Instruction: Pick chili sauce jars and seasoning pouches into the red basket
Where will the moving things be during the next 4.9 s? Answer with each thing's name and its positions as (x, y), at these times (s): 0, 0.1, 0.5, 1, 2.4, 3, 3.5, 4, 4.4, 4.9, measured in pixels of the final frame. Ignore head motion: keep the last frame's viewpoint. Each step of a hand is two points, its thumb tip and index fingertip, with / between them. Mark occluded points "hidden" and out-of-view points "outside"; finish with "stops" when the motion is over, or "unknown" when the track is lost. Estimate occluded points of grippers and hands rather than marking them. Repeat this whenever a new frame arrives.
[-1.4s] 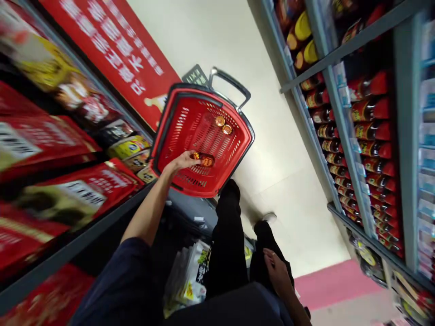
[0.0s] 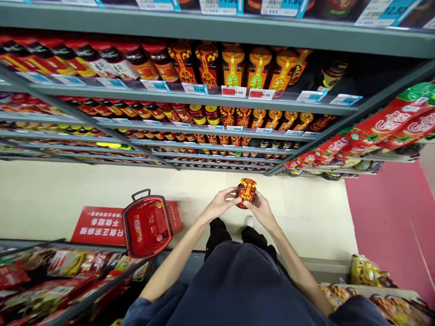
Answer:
chili sauce jar with red and yellow label: (246, 192) (240, 188) (242, 172) (258, 162) (257, 143) stops
left hand: (242, 200)/(243, 190) (236, 192)/(238, 184) (239, 176)/(240, 172) (252, 164)/(250, 158) (251, 145)/(250, 136) (251, 144)/(250, 136) (246, 143)/(246, 136) (249, 143)/(245, 134) (250, 144)/(244, 135) (252, 147)/(248, 134)
right hand: (245, 202)/(246, 190) (242, 191)/(240, 185) (247, 172)/(243, 170) (256, 169)/(259, 156) (254, 146)/(258, 141) (251, 143)/(258, 141) (253, 143)/(259, 139) (253, 143)/(259, 140) (252, 143)/(257, 136) (257, 146)/(262, 137)

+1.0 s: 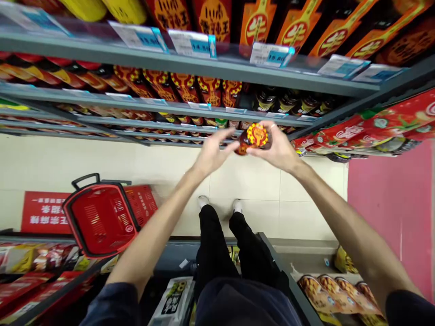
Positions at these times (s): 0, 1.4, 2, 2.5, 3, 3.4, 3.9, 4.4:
chili sauce jar with red and yellow label: (251, 139) (253, 97) stops
left hand: (239, 142)/(238, 129) (242, 102)/(239, 83) (241, 100)/(240, 81) (231, 98)/(233, 82) (237, 97)/(231, 78) (239, 99)/(230, 80) (243, 105)/(237, 76) (254, 106)/(258, 80)
right hand: (247, 152)/(256, 125) (247, 103)/(256, 92) (242, 97)/(256, 94) (246, 98)/(259, 90) (245, 98)/(258, 92) (244, 97)/(254, 84) (253, 104)/(265, 84) (275, 97)/(273, 86)

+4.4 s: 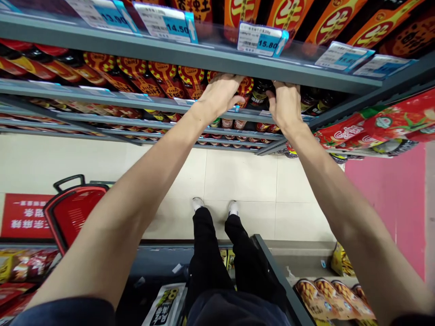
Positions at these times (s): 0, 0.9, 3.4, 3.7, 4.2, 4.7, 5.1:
chili sauce jar with red and yellow label: hidden hidden (113, 193) (113, 193) (90, 211) outside hidden
left hand: (246, 103)/(250, 75) (205, 194)/(206, 188) unknown
right hand: (268, 93)/(267, 81) (233, 225)/(228, 223) (161, 248)/(166, 232) (164, 242)/(169, 226) (158, 242)/(166, 228) outside unknown

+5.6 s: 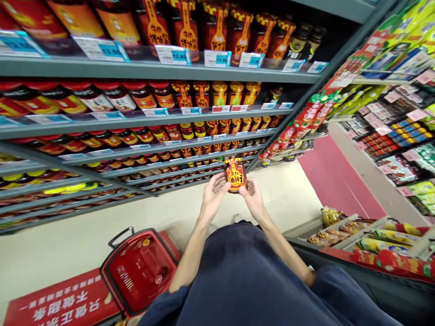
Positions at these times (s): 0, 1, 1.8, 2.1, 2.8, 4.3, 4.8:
chili sauce jar with red and yellow label: (235, 175) (291, 151) (287, 154) (289, 139) (283, 120) (276, 120) (274, 120)
left hand: (231, 182)/(226, 172) (294, 159)/(282, 153) (294, 160)/(285, 154) (291, 147)/(286, 141) (276, 124)/(271, 118) (270, 124)/(267, 116) (270, 125)/(269, 117)
right hand: (241, 186)/(243, 180) (306, 157)/(296, 156) (299, 158)/(293, 149) (291, 142)/(289, 131) (282, 123)/(286, 114) (277, 121)/(279, 112) (276, 122)/(276, 115)

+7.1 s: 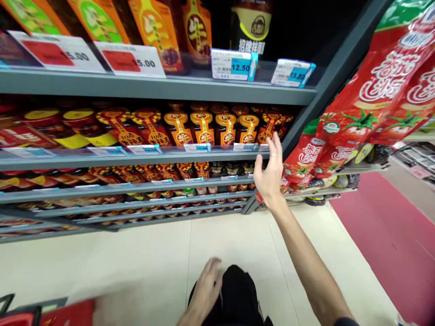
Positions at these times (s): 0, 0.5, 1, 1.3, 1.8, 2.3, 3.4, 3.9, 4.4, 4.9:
beef sauce jar with orange label: (179, 129) (179, 129) (179, 129) (179, 129) (180, 132) (178, 130) (161, 136) (159, 136) (157, 140) (157, 140)
beef sauce jar with orange label: (203, 128) (203, 128) (203, 128) (203, 128) (203, 127) (197, 128) (193, 126) (191, 127) (184, 132) (190, 128)
beef sauce jar with orange label: (226, 129) (226, 129) (226, 129) (226, 129) hidden hidden (223, 141) (223, 146) stops
right hand: (262, 156)/(267, 135) (267, 119)/(269, 109) (262, 123)/(261, 117) (233, 149)/(226, 132) (203, 139)/(196, 115) (196, 140)/(190, 117) (211, 123)/(203, 115) (193, 138)/(186, 118) (178, 137)/(177, 122) (201, 121)/(192, 114)

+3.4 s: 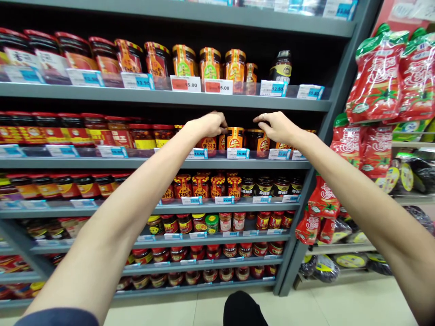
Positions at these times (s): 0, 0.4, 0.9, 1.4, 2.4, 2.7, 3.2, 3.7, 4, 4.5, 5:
beef sauce jar with orange label: (235, 139) (234, 139) (230, 139) (233, 140) (225, 140) (225, 141) (225, 142) hidden hidden hidden hidden
beef sauce jar with orange label: (262, 144) (263, 147) (263, 147) (263, 147) (247, 141) (242, 139) (243, 140) hidden hidden hidden hidden
beef sauce jar with orange label: (280, 142) (280, 142) (280, 142) (280, 142) (280, 142) (280, 142) (263, 145) (262, 145) (260, 144) (259, 143) (257, 149)
left hand: (226, 132)/(225, 134) (225, 133)/(225, 131) (221, 128)/(224, 129) (233, 138)/(231, 130) (226, 138)/(225, 128) (224, 136)/(224, 131) (227, 135)/(224, 129) (270, 139)/(262, 132) (265, 141)/(262, 134) (267, 140)/(266, 132) (284, 138)/(277, 137)
right hand: (256, 124)/(249, 123) (238, 141)/(234, 128) (230, 135)/(230, 128) (248, 125)/(241, 123) unknown

